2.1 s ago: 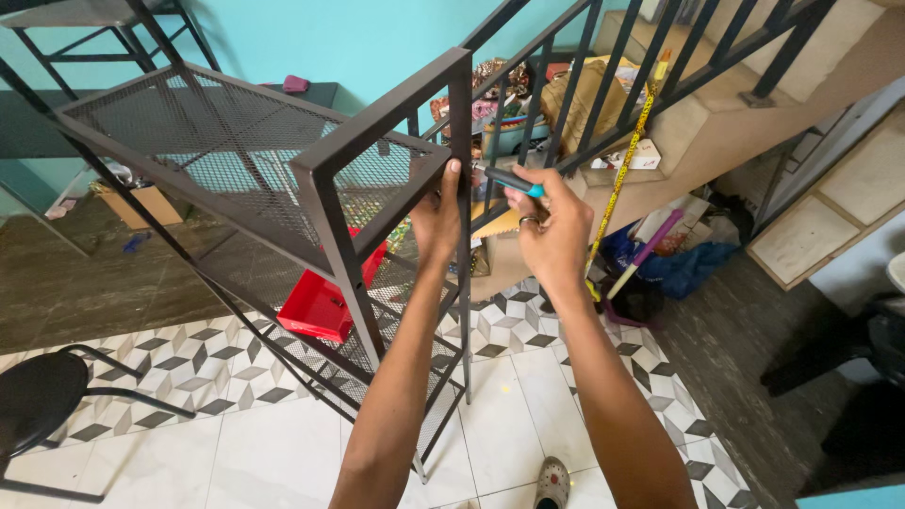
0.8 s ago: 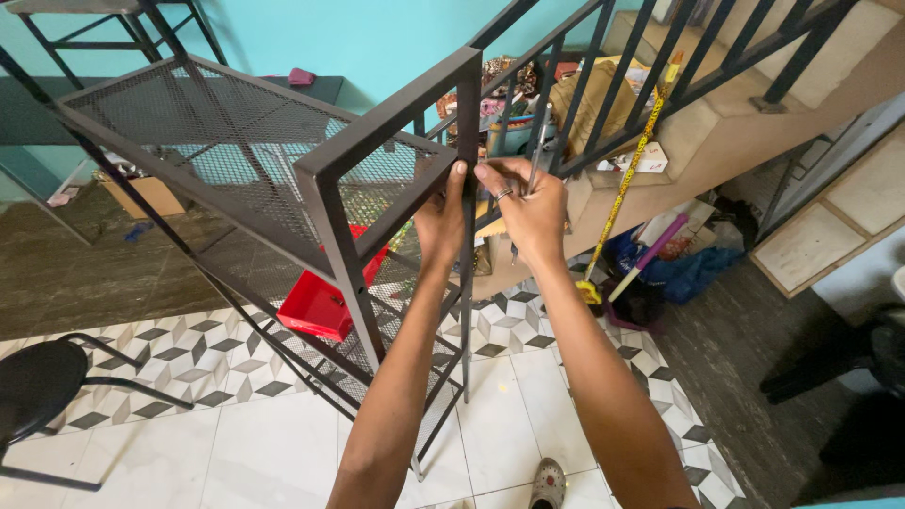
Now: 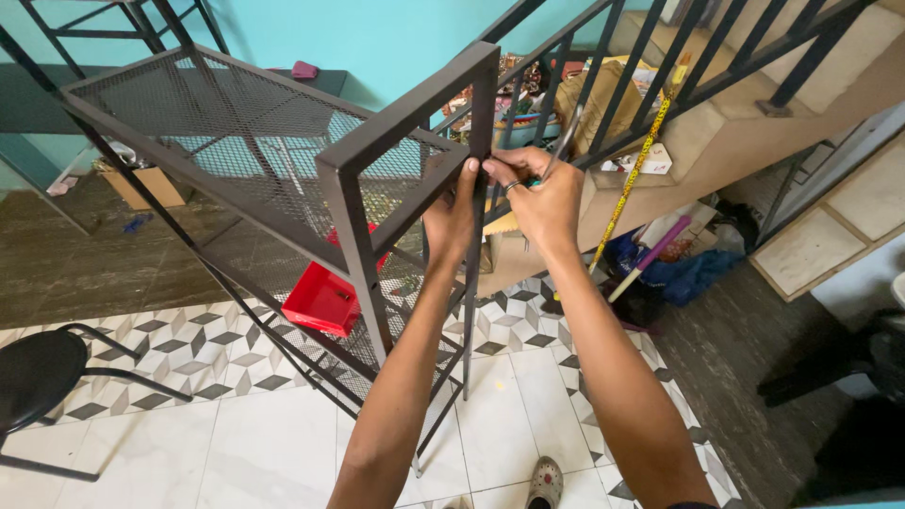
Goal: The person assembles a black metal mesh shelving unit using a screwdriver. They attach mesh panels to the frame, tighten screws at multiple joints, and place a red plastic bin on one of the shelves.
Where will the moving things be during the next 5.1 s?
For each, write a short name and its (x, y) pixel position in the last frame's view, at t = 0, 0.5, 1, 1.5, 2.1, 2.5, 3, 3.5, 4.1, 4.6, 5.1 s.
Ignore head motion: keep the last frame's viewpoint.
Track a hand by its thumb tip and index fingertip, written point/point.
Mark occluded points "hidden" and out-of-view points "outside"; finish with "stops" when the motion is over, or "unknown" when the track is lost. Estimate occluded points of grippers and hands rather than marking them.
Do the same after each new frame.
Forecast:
teal and black T-handle screwdriver: (542, 178) (547, 180) (543, 175) (531, 184) (527, 187) (544, 176) (548, 214) (518, 271) (501, 328) (498, 387) outside
left hand: (472, 165)/(470, 162) (475, 164)/(470, 162) (471, 162)/(468, 160) (471, 164)/(472, 164) (470, 164)/(472, 166) (473, 166)/(474, 165) (472, 168)/(470, 168) (488, 193)/(475, 177) (509, 246)/(471, 210) (478, 445)/(486, 429) (371, 483)/(366, 465)
right hand: (489, 163)/(493, 152) (494, 168)/(498, 162) (488, 162)/(492, 159) (492, 168)/(495, 160) (495, 175)/(494, 166) (489, 166)/(494, 160) (513, 190)/(522, 173) (493, 241)/(491, 234) (486, 305)/(484, 289) (483, 350)/(484, 343) (389, 464)/(391, 462)

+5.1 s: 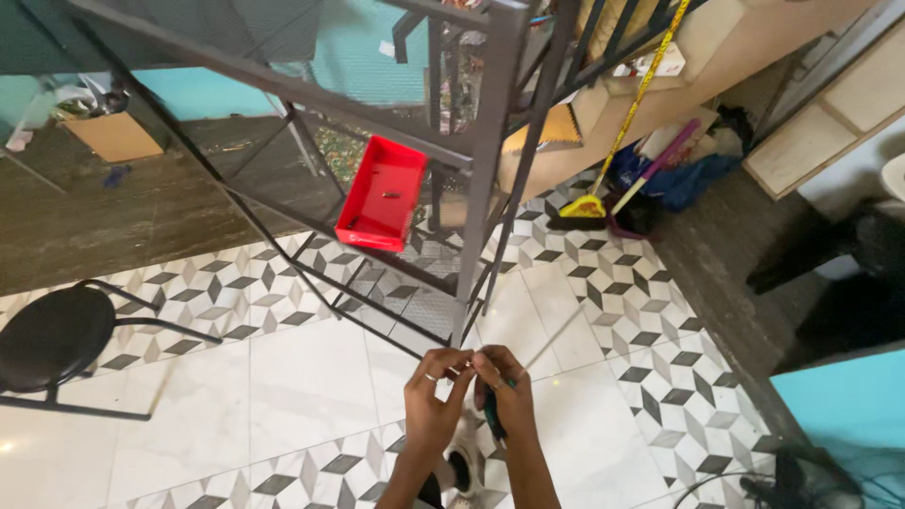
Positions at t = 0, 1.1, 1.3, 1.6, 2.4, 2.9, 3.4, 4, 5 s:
teal and black T-handle screwdriver: (495, 396) (362, 312) (331, 305) (248, 291) (241, 199) (232, 204) (218, 231) (206, 281) (218, 289)
black metal mesh shelving unit: (365, 170) (365, 170) (365, 170) (365, 170) (385, 175) (382, 177) (370, 176) (358, 181) (356, 182)
red plastic bin: (383, 195) (383, 195) (383, 195) (381, 209) (363, 193) (363, 193) (348, 196) (352, 211) (353, 216)
left hand: (471, 369)/(467, 354) (353, 294)/(363, 294) (312, 277)/(326, 283) (263, 273)/(266, 280) (251, 186)/(261, 186) (243, 192)/(254, 200) (231, 220)/(237, 227) (213, 261)/(232, 271) (235, 278)/(244, 274)
right hand: (477, 356)/(475, 356) (352, 315)/(357, 303) (342, 306)/(352, 287) (374, 248)/(409, 233) (361, 228)/(366, 216) (369, 228)/(369, 219) (358, 227)/(363, 221) (375, 244)/(374, 238) (371, 259)/(372, 239)

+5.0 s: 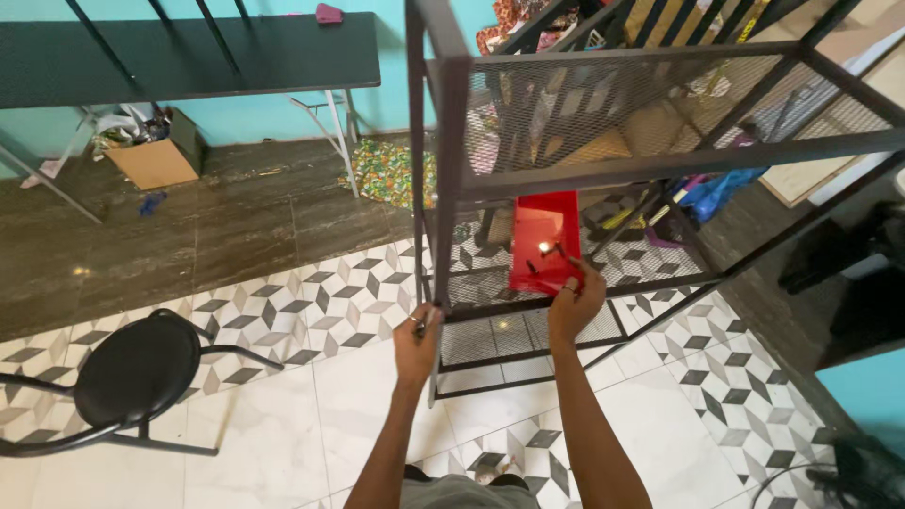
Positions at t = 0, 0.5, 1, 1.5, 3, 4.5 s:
teal and black T-handle screwdriver: (420, 327) (427, 320) (414, 326) (397, 271) (400, 233) (400, 212)
black metal mesh shelving unit: (573, 209) (578, 207) (581, 214) (596, 214) stops
left hand: (438, 313)/(439, 308) (447, 317)/(447, 302) (417, 300)/(430, 300) (402, 272)/(418, 262) (408, 263)/(420, 240) (430, 203)/(406, 194)
right hand: (573, 282)/(572, 262) (557, 281)/(557, 265) (553, 267)/(564, 256) (516, 202)/(479, 193) (501, 199)/(491, 182) (516, 190)/(498, 180)

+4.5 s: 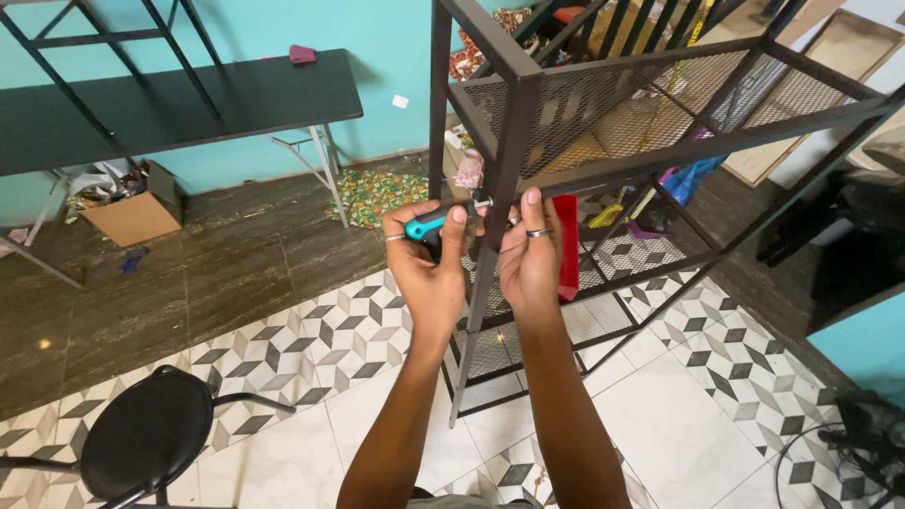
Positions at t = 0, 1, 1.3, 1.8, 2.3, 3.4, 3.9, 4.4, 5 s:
teal and black T-handle screwdriver: (430, 226) (435, 214) (433, 216) (436, 220) (437, 214) (442, 235) (437, 241) (454, 233) (439, 209)
left hand: (459, 214)/(434, 209) (465, 213)/(442, 206) (453, 204)/(443, 203) (459, 183)/(444, 210) (463, 204)/(442, 207) (426, 232)/(437, 211) (467, 275)/(453, 208) (449, 216)/(444, 202) (443, 177)/(420, 210)
right hand: (536, 193)/(516, 185) (530, 189)/(514, 186) (531, 187)/(515, 184) (535, 183)/(524, 178) (535, 171)/(515, 187) (546, 161)/(496, 185) (521, 179)/(506, 175) (533, 182)/(515, 175) (523, 171)/(502, 165)

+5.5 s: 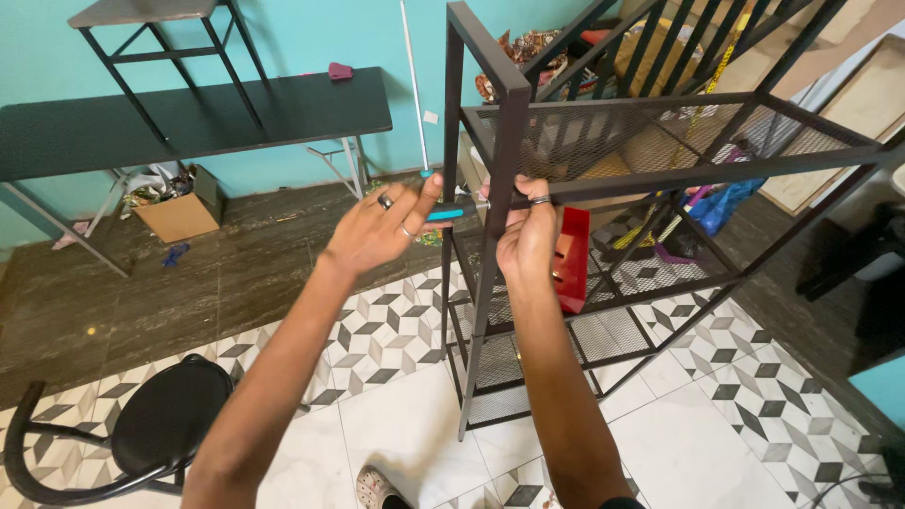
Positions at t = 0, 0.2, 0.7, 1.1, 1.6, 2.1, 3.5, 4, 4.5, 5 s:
left hand: (438, 224)/(432, 175) (447, 226)/(424, 191) (429, 200)/(439, 200) (435, 251)/(436, 211) (426, 187)/(417, 217) (452, 223)/(445, 182) (454, 221)/(410, 162) (431, 207)/(455, 196) (435, 197)/(427, 229) (456, 223)/(441, 187)

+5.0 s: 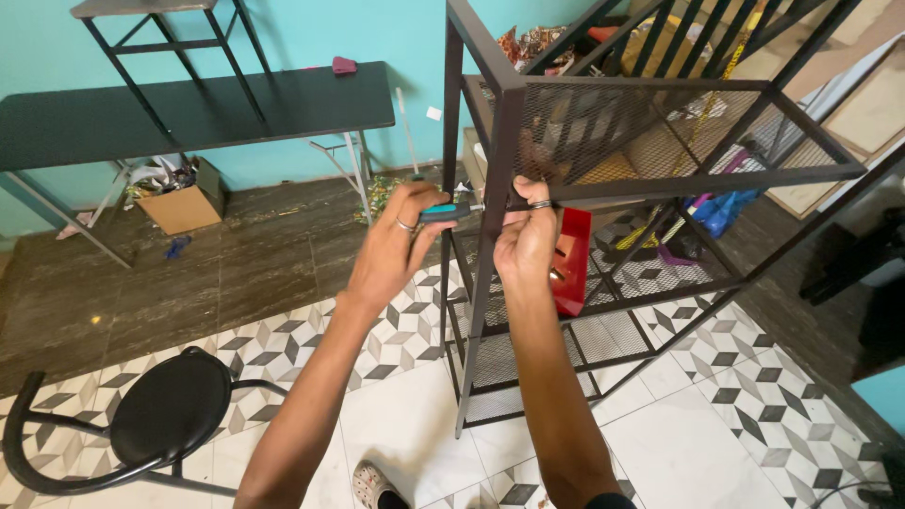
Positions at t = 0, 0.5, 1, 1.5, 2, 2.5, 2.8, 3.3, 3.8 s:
teal and black T-handle screwdriver: (438, 212) (431, 226) (428, 212) (429, 214) (429, 221) (431, 230) (430, 208) (438, 211) (427, 225)
left hand: (455, 224)/(440, 187) (423, 222)/(445, 204) (440, 206)/(431, 192) (451, 233)/(437, 189) (433, 212)/(429, 196) (435, 247)/(436, 197) (432, 174)/(438, 224) (446, 222)/(441, 188) (422, 264)/(439, 203)

